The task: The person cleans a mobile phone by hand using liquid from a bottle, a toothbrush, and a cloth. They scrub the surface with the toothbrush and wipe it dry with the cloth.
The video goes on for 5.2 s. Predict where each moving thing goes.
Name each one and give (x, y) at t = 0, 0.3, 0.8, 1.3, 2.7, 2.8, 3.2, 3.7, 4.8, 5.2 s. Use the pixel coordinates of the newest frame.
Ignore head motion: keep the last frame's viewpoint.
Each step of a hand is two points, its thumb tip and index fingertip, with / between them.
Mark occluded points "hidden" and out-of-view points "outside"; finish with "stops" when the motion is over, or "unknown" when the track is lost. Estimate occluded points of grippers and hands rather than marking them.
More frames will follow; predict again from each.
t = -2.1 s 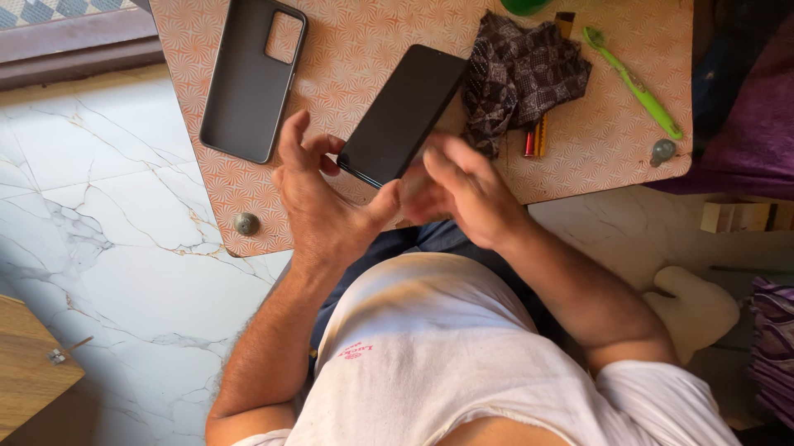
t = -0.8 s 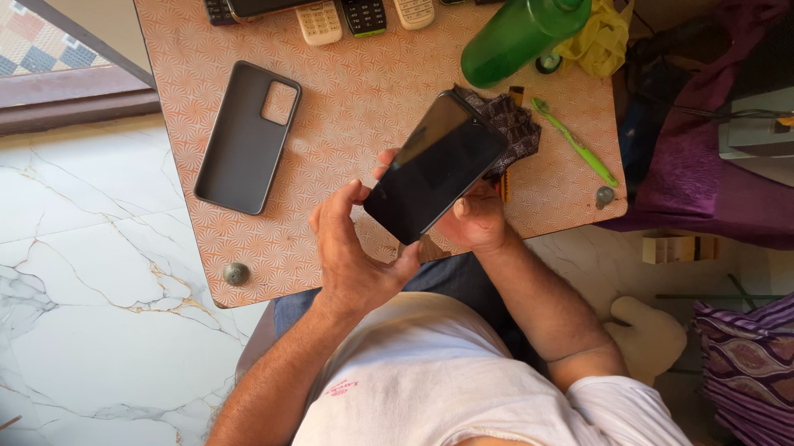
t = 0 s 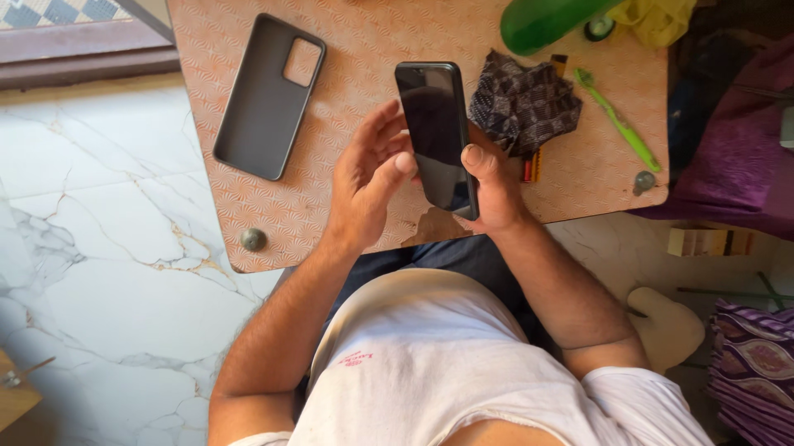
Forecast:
black smartphone: (438, 139) (429, 136) (438, 148) (438, 148) (392, 172) (390, 173) (396, 193) (396, 190) (408, 191) (421, 194)
green toothbrush: (618, 120) (618, 120) (618, 120) (618, 120) (618, 120) (618, 120) (603, 90) (549, 138) (448, 126) (451, 138)
left hand: (406, 161)/(397, 104) (401, 162)/(400, 106) (407, 169)/(407, 117) (409, 175)/(402, 116) (314, 108)/(409, 109) (321, 112)/(408, 112) (368, 181)/(427, 146) (384, 201)/(442, 134) (429, 205)/(438, 121) (439, 205)/(443, 124)
right hand: (472, 149)/(425, 121) (466, 148)/(422, 129) (487, 148)/(440, 121) (488, 150)/(441, 126) (474, 173)/(474, 183) (568, 125)/(566, 137) (621, 112)/(619, 108) (560, 149)/(565, 131) (475, 136)/(461, 128) (480, 149)/(467, 145)

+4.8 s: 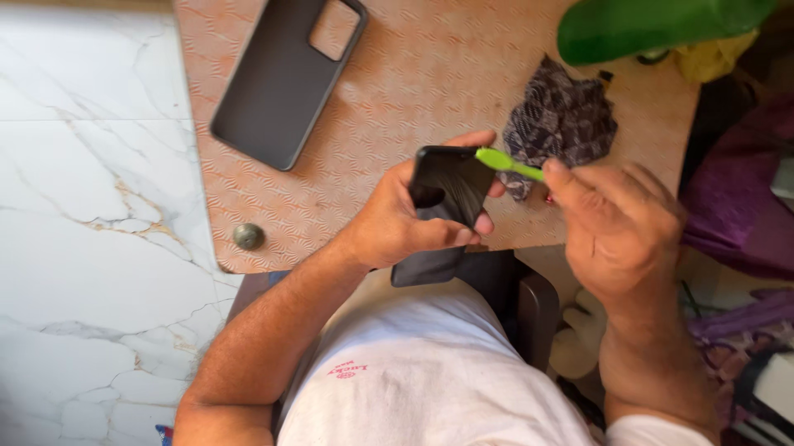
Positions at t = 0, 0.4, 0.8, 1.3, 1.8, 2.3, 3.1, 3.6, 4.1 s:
black smartphone: (443, 213) (456, 217) (462, 217) (454, 235) (443, 231) (449, 222) stops
green toothbrush: (546, 177) (533, 183) (531, 181) (622, 177) (566, 198) (534, 195) (535, 178) (528, 176) (486, 181)
left hand: (467, 235)/(491, 138) (476, 236)/(493, 141) (487, 233)/(506, 155) (461, 256)/(500, 159) (450, 252)/(488, 154) (465, 247)/(491, 148) (470, 235)/(484, 141) (469, 235)/(482, 137) (469, 234)/(480, 145)
right hand: (541, 172)/(531, 164) (536, 183)/(525, 177) (549, 185)/(528, 176) (604, 182)/(616, 167) (570, 204)/(581, 188) (548, 192)/(538, 188) (554, 181)/(537, 174) (547, 174)/(533, 171) (507, 181)/(503, 181)

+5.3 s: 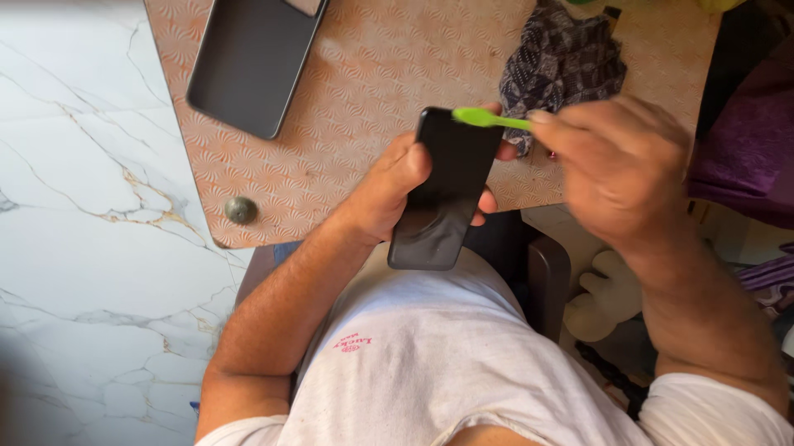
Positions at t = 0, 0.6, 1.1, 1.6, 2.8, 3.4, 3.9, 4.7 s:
black smartphone: (443, 188) (453, 188) (442, 193) (442, 193) (442, 191) (459, 188) (449, 188) (448, 173)
green toothbrush: (528, 125) (530, 136) (561, 143) (518, 194) (524, 171) (525, 129) (527, 125) (465, 190)
left hand: (413, 154)/(493, 110) (430, 173)/(495, 108) (415, 152)/(484, 113) (409, 144)/(482, 131) (393, 128)/(483, 122) (468, 191)/(502, 126) (411, 155)/(486, 135) (353, 104)/(479, 129)
right hand: (563, 126)/(539, 126) (567, 138)/(542, 131) (572, 144)/(557, 143) (552, 163)/(538, 167) (551, 166)/(540, 164) (569, 132)/(538, 128) (559, 126)/(544, 123) (484, 182)/(475, 170)

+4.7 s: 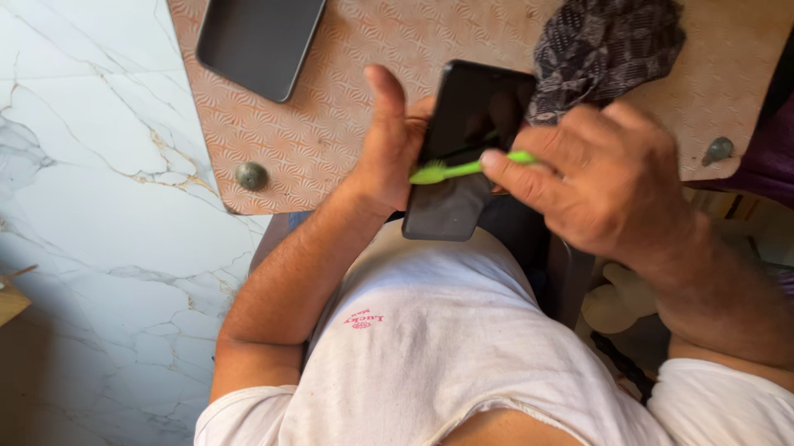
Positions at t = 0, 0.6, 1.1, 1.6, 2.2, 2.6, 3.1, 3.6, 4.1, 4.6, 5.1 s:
black smartphone: (466, 149) (470, 146) (454, 147) (452, 144) (467, 148) (465, 151) (461, 143) (455, 149) (463, 156) (462, 153) (476, 109)
green toothbrush: (481, 166) (482, 157) (559, 133) (681, 72) (700, 98) stops
dark patterned cloth: (605, 47) (605, 47) (605, 47) (605, 47) (608, 72) (457, 89) (443, 127) (442, 95) (449, 85) (550, 91) (545, 29)
left hand: (366, 72)/(503, 100) (384, 71)/(516, 71) (351, 58)/(500, 70) (351, 46)/(498, 62) (369, 52)/(513, 62) (384, 63)/(500, 71) (361, 49)/(506, 46) (368, 64)/(493, 48) (394, 75)/(484, 55) (402, 57)/(512, 90) (438, 7)/(527, 48)
right hand: (504, 158)/(494, 144) (499, 169)/(488, 155) (599, 126)/(578, 122) (688, 81)/(720, 57) (666, 116)/(668, 99) (457, 99)/(450, 47) (429, 183)/(430, 125) (422, 218)/(448, 61) (418, 202)/(448, 40) (572, 71)/(545, 56) (547, 66)/(553, 5)

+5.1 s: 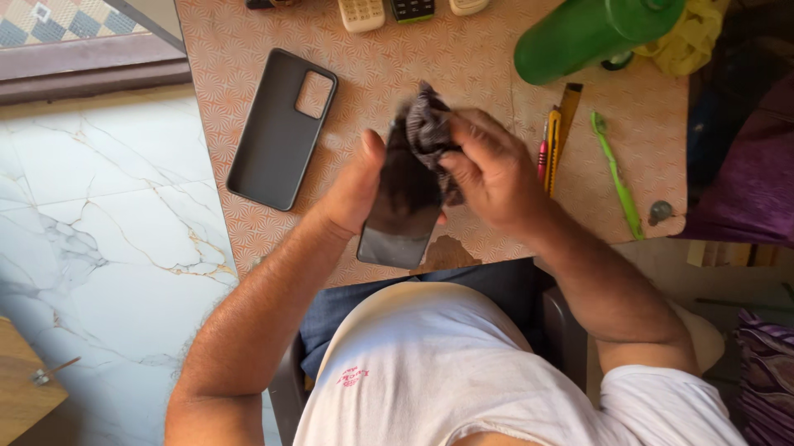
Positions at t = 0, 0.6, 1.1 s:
left hand: (359, 133)/(445, 147) (389, 151)/(457, 175) (347, 125)/(442, 154)
right hand: (440, 158)/(435, 122) (427, 147)/(452, 142) (439, 131)/(460, 136)

